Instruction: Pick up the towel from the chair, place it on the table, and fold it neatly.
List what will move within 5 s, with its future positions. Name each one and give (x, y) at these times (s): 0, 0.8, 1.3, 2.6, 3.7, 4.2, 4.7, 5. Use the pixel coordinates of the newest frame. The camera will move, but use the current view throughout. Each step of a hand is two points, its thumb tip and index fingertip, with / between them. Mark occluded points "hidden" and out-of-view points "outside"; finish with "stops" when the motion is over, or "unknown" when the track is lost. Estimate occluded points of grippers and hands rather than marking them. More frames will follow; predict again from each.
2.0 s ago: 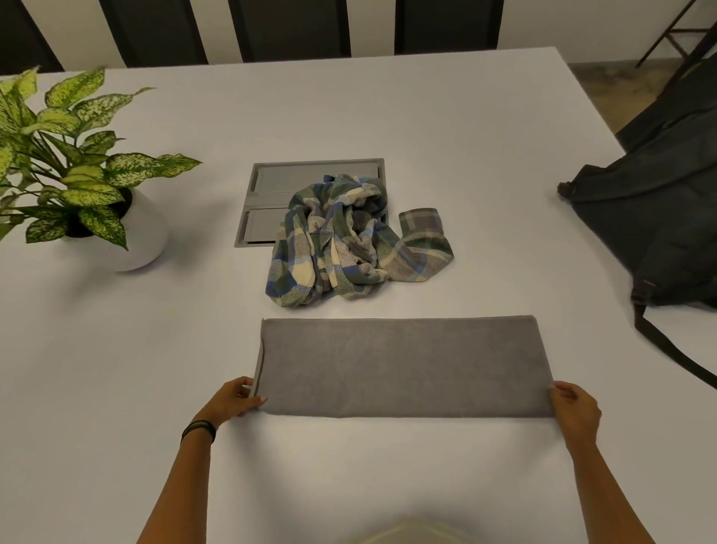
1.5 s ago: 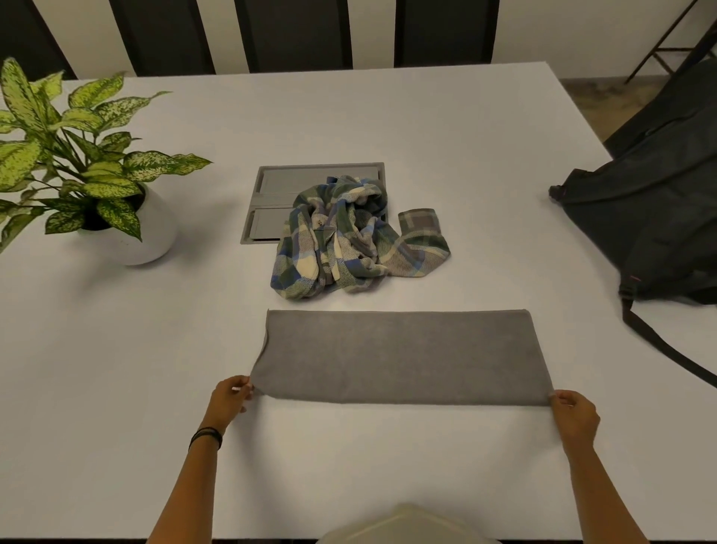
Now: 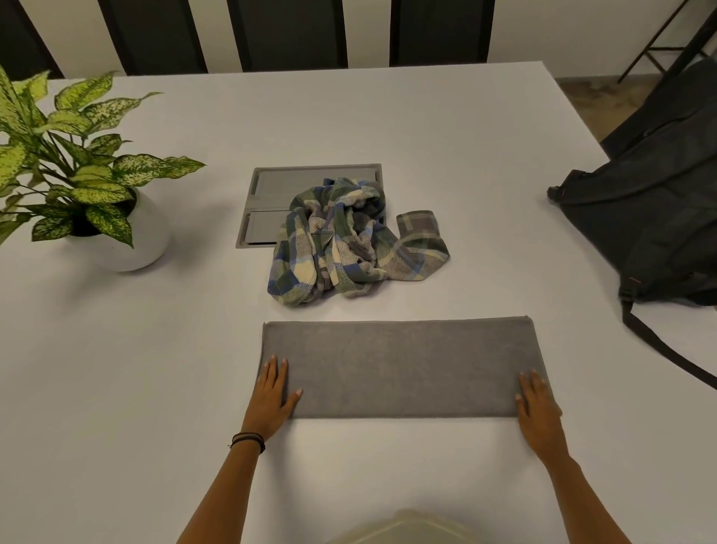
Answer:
gray towel: (401, 368) (401, 368) (401, 368) (419, 370) (445, 376) (423, 371) (403, 368) (394, 361)
left hand: (307, 388)/(278, 357) (409, 430)/(413, 389) (387, 438)/(385, 406) (422, 446)/(427, 408) (475, 324)/(475, 328) (422, 300)/(417, 307) (385, 298)/(379, 305) (362, 306)/(357, 311)
right hand: (517, 394)/(524, 378) (462, 432)/(441, 396) (484, 424)/(486, 395) (574, 407)/(569, 405) (540, 340)/(544, 338) (428, 347)/(429, 342) (386, 353)/(389, 343) (363, 358)/(364, 346)

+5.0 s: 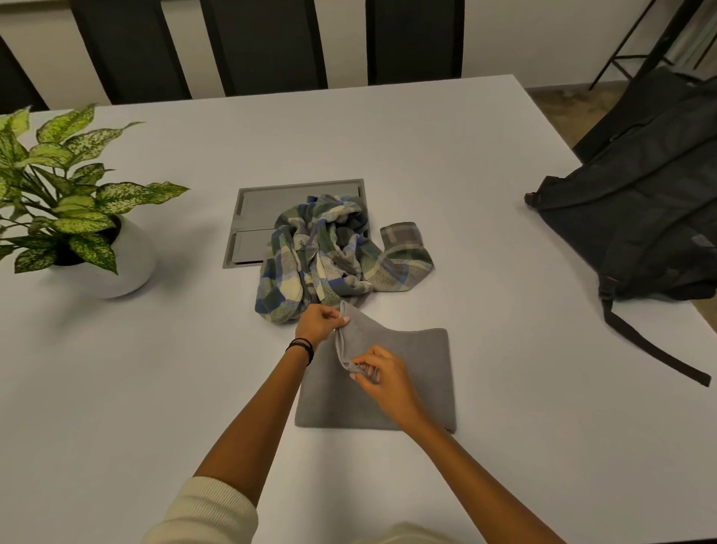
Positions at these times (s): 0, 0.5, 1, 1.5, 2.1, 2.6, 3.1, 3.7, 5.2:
gray towel: (381, 372) (376, 374) (368, 377) stops
left hand: (348, 319)/(344, 324) (324, 335)/(318, 336) (306, 343)/(302, 344) (298, 353)/(298, 342) (354, 392)/(351, 361) (347, 401)/(342, 374) (354, 386)/(346, 353) (351, 366)/(336, 331) (375, 413)/(365, 371)
right hand: (350, 372)/(350, 359) (323, 391)/(321, 379) (302, 400)/(299, 390) (305, 413)/(295, 407) (387, 383)/(385, 358) (392, 396)/(392, 370) (392, 382)/(396, 356) (407, 361)/(413, 334) (437, 377)/(438, 367)

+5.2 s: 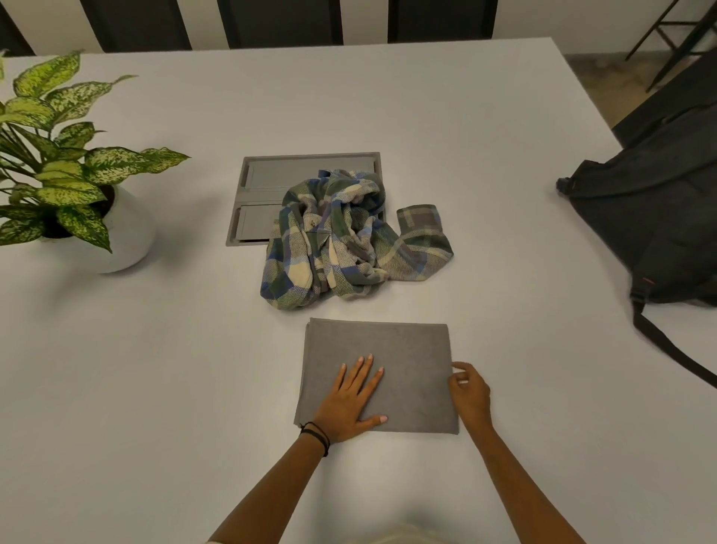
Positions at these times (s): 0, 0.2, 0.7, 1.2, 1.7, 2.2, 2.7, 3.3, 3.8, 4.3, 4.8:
gray towel: (378, 376) (377, 380) (403, 376) (399, 372) (386, 374) (382, 373) (380, 375) stops
left hand: (385, 411)/(376, 365) (383, 413)/(373, 368) (405, 424)/(391, 371) (427, 418)/(410, 368) (363, 339)/(380, 347) (359, 357)/(363, 358) (349, 363)/(345, 370) (344, 369)/(337, 365) (375, 421)/(368, 359) (376, 426)/(364, 358) (354, 416)/(350, 342)
right hand: (453, 377)/(453, 365) (445, 387)/(448, 377) (469, 375)/(474, 362) (440, 354)/(439, 338) (382, 360)/(377, 348) (389, 361)/(382, 356) (411, 389)/(400, 361) (403, 388)/(395, 361) (383, 408)/(384, 353) (383, 412)/(388, 360) (392, 367)/(392, 330)

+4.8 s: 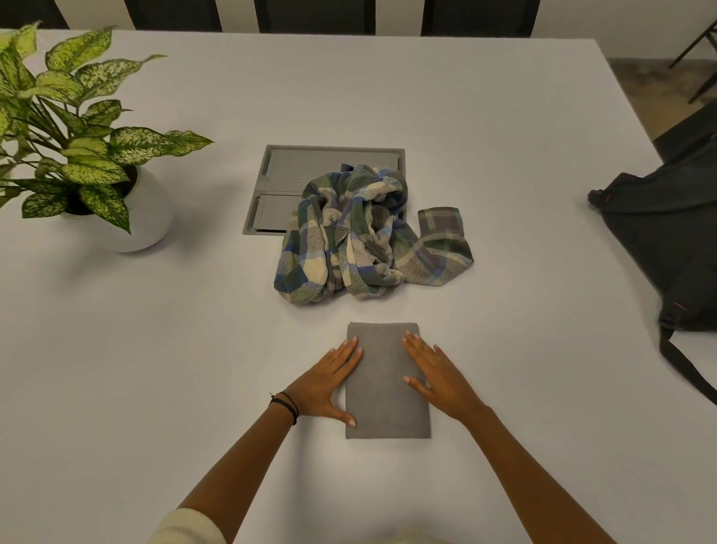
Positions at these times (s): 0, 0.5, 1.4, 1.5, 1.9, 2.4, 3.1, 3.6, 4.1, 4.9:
left hand: (360, 419)/(361, 344) (360, 413)/(357, 334) (364, 371)/(349, 352) (364, 371)/(349, 355) (364, 382)/(359, 366) (367, 390)/(364, 375) (368, 387)/(366, 363) (362, 380)/(368, 353) (363, 373)/(371, 352) (356, 368)/(360, 374)
right hand: (402, 374)/(405, 335) (404, 372)/(411, 334) (421, 373)/(426, 360) (417, 376)/(421, 367) (411, 380)/(416, 373) (410, 387)/(412, 372) (418, 380)/(417, 363) (426, 380)/(425, 356) (429, 377)/(426, 358) (434, 352)/(419, 350)

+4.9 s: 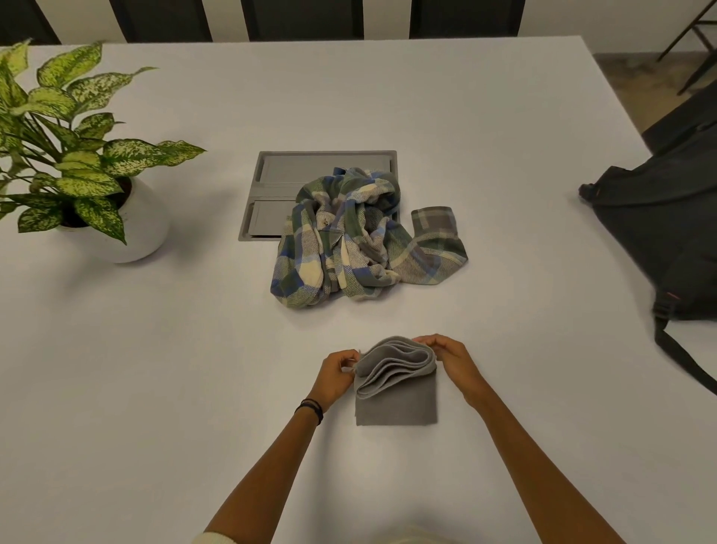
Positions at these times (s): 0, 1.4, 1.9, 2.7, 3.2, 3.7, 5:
left hand: (354, 369)/(358, 375) (400, 379)/(400, 356) (392, 395)/(389, 378) (397, 407)/(391, 369) (398, 406)/(393, 368) (398, 405)/(394, 368) (390, 380)/(387, 351)
right hand: (431, 350)/(416, 349) (417, 358)/(403, 367) (414, 387)/(413, 359) (409, 393)/(410, 359) (410, 390)/(410, 357) (408, 388)/(410, 357) (408, 379)/(406, 350)

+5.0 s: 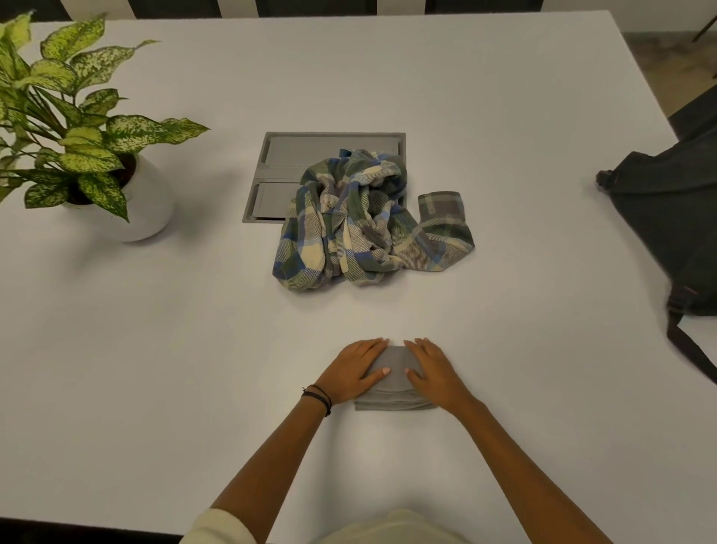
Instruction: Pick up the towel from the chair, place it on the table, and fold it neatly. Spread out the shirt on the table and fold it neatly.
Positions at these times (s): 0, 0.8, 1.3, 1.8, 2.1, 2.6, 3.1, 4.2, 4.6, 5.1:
gray towel: (394, 377) (374, 391) (316, 366) (294, 353) (290, 373) (292, 385) (258, 373) (240, 350) stops
plaid shirt: (354, 219) (354, 219) (354, 219) (354, 219) (354, 219) (354, 219) (354, 219) (357, 221) (388, 243) (411, 259)
left hand: (389, 365)/(386, 337) (349, 388)/(354, 363) (291, 374)/(299, 352) (260, 372)/(276, 351) (245, 388)/(274, 365) (308, 388)/(307, 354) (289, 375)/(280, 339) (263, 293)/(268, 276) (322, 267)/(317, 243) (357, 265)/(336, 239)
right hand: (407, 365)/(407, 337) (397, 396)/(402, 367) (354, 361)/(343, 338) (341, 390)/(323, 364) (313, 388)/(312, 370) (334, 400)/(308, 369) (302, 384)/(287, 352) (401, 232)/(407, 224) (484, 286)/(493, 275) (503, 287)/(523, 281)

